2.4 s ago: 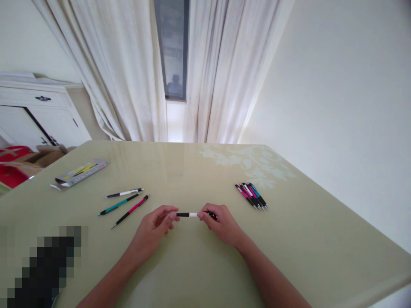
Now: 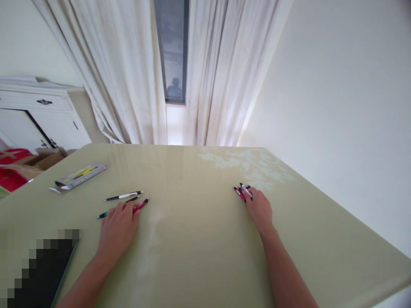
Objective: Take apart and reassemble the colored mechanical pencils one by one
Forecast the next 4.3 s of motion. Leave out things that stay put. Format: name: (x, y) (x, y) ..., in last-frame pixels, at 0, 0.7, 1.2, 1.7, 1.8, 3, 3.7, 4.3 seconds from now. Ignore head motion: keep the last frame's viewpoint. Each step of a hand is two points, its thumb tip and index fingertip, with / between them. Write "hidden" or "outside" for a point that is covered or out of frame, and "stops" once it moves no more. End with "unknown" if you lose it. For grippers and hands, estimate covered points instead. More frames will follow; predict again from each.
pink mechanical pencil: (137, 208) (191, 217) (189, 222) (188, 223) (188, 223) (201, 208) (222, 200) (222, 200)
black pencil grip section: hidden (179, 219) (177, 224) (177, 226) (173, 226) (165, 217) (167, 220) (161, 222)
thin black refill tube: hidden hidden hidden hidden hidden (174, 214) (178, 216) (204, 199)
left hand: (137, 209)/(136, 204) (175, 223)/(178, 220) (176, 224)/(172, 234) (177, 226)/(175, 232) (177, 227)/(176, 231) (168, 215)/(175, 216) (174, 219)/(180, 218) (171, 216)/(173, 217)
right hand: (246, 191)/(246, 194) (200, 213)/(198, 221) (196, 219)/(194, 224) (194, 220)/(193, 225) (195, 220)/(193, 225) (205, 206)/(203, 210) (214, 204)/(216, 200) (217, 198)/(217, 202)

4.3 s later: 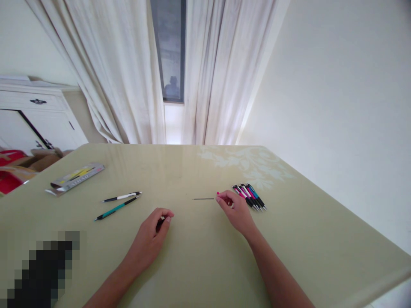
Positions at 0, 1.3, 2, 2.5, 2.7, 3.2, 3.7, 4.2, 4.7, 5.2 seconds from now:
black pencil grip section: (161, 222) (174, 226) (176, 229) (171, 221) (171, 224) (174, 219) (197, 202) (210, 199) stops
thin black refill tube: (204, 198) (195, 206) (195, 206) (195, 206) (195, 206) (195, 206) (195, 206) (195, 206) (195, 206) (183, 224)
left hand: (171, 216)/(173, 217) (180, 228)/(180, 228) (176, 229)/(182, 230) (176, 222)/(176, 220) (178, 223)/(178, 222) (177, 221)/(177, 219) (175, 216)/(176, 208) (173, 215)/(175, 215) (175, 218)/(178, 218) (177, 226)/(182, 223)
right hand: (217, 198)/(218, 201) (184, 226)/(182, 228) (183, 230)/(179, 232) (198, 215)/(195, 217) (203, 207)/(203, 209) (199, 209)/(200, 209) (201, 209)/(202, 211) (209, 203)/(210, 205) (198, 210)/(198, 205) (193, 225)/(188, 228)

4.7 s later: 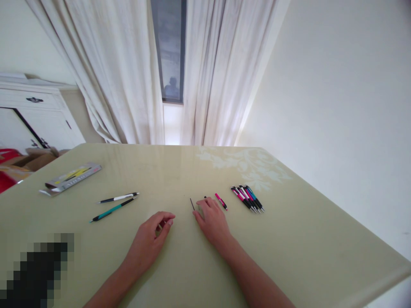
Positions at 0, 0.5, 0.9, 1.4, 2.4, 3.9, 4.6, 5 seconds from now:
black pencil grip section: (206, 198) (206, 198) (206, 198) (206, 198) (206, 198) (209, 203) (195, 211) (190, 219)
thin black refill tube: (193, 205) (180, 225) (180, 225) (170, 232) (175, 230) (171, 221) (175, 222) (179, 224)
left hand: (173, 219)/(175, 219) (175, 228)/(180, 224) (171, 223)/(171, 229) (166, 212)/(167, 206) (181, 229)/(180, 232) (177, 221)/(181, 215) (175, 223)/(178, 225) (177, 226)/(174, 229)
right hand: (196, 211)/(196, 206) (190, 227)/(185, 229) (192, 223)/(185, 221) (187, 225)/(184, 217) (186, 228)/(186, 219) (205, 206)/(204, 200) (199, 212)/(190, 210) (194, 219)/(185, 219)

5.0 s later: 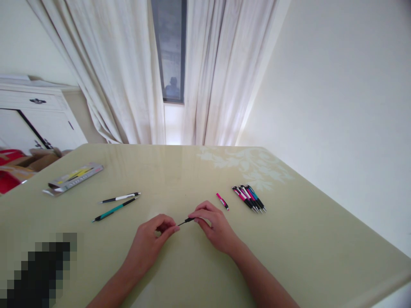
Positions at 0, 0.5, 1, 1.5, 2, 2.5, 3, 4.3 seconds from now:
pink mechanical pencil: (222, 201) (222, 201) (222, 201) (222, 201) (222, 201) (222, 201) (222, 201) (193, 219)
black pencil grip section: (191, 219) (188, 221) (189, 220) (188, 222) (194, 214) (189, 222) (182, 227) (172, 225)
thin black refill tube: (180, 224) (177, 222) (175, 223) (172, 224) (172, 228) (172, 229) hidden hidden
left hand: (178, 226)/(176, 229) (178, 224)/(181, 221) (178, 223)/(179, 221) (179, 225)/(177, 223) (176, 219)/(178, 223) (180, 226)/(186, 224) (181, 225)/(183, 223) (176, 226)/(185, 218)
right hand: (196, 219)/(186, 219) (192, 223)/(189, 220) (192, 223)/(190, 220) (191, 225)/(190, 222) (196, 217)/(194, 214) (191, 224)/(188, 222) (185, 227)/(186, 224) (194, 220)/(190, 220)

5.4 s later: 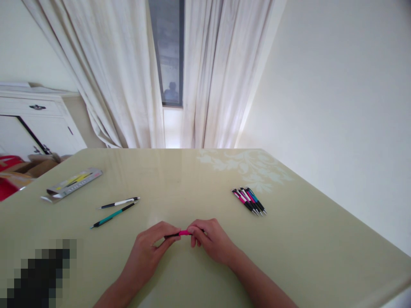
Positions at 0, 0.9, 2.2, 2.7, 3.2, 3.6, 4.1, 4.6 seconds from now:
pink mechanical pencil: (186, 233) (188, 226) (190, 227) (190, 225) (191, 223) (191, 225) (191, 225) (192, 228)
black pencil grip section: (172, 235) (175, 226) (178, 227) (177, 226) (178, 223) (179, 225) (180, 227) (182, 230)
left hand: (180, 236)/(182, 234) (169, 221)/(174, 221) (174, 228)/(173, 225) (172, 222)/(174, 228) (173, 223)/(175, 229) (173, 222)/(176, 222) (175, 225)/(177, 237) (177, 234)/(181, 231)
right hand: (190, 228)/(187, 241) (192, 224)/(194, 232) (193, 223)/(195, 233) (194, 222)/(196, 232) (195, 221)/(196, 229) (195, 221)/(196, 230) (195, 221)/(197, 229) (192, 225)/(199, 224)

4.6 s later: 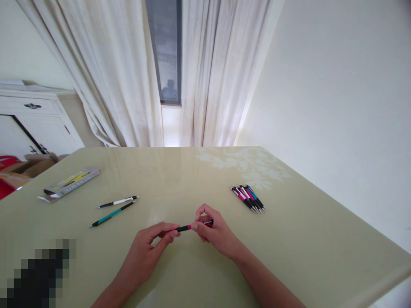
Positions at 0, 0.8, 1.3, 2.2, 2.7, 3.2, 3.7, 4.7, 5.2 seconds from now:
pink mechanical pencil: (191, 227) (238, 187) (243, 194) stops
black pencil grip section: (182, 228) (229, 212) (251, 204) stops
teal mechanical pencil: (112, 215) (126, 207) (168, 230) (185, 228) (200, 225) (191, 228) (191, 229) (186, 231) (186, 231)
left hand: (177, 232)/(181, 230) (135, 213)/(127, 203) (174, 227)/(180, 222) (177, 231)/(177, 226) (179, 231)/(182, 231) (177, 233)/(179, 229) (174, 229)/(168, 247) (179, 235)/(178, 234) (178, 233)/(178, 231)
right hand: (191, 223)/(198, 222) (233, 187)/(233, 195) (218, 197)/(216, 196) (190, 234)/(187, 230) (193, 226)/(191, 224) (191, 226)/(193, 234) (189, 231)/(190, 231) (188, 233)/(188, 234) (187, 233)/(188, 235)

